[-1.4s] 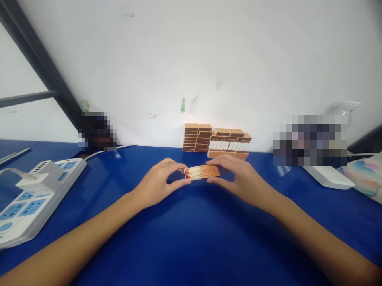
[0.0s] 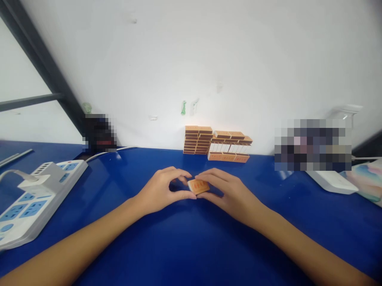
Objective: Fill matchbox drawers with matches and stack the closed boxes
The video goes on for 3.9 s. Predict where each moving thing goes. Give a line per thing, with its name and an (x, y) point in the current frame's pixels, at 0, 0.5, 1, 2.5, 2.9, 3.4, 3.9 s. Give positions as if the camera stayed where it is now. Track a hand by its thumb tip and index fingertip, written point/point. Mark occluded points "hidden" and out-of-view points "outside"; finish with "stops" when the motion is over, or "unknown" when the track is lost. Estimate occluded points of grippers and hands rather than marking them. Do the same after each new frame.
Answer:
orange matchbox: (199, 187) (199, 177) hidden (199, 125) stops
left hand: (196, 202)/(194, 179) (195, 182)/(194, 171) unknown
right hand: (200, 196)/(193, 184) (205, 184)/(201, 169) (220, 167)/(215, 165) (218, 177)/(223, 179) (219, 176)/(223, 178) (219, 176)/(224, 179) (218, 177)/(227, 183)

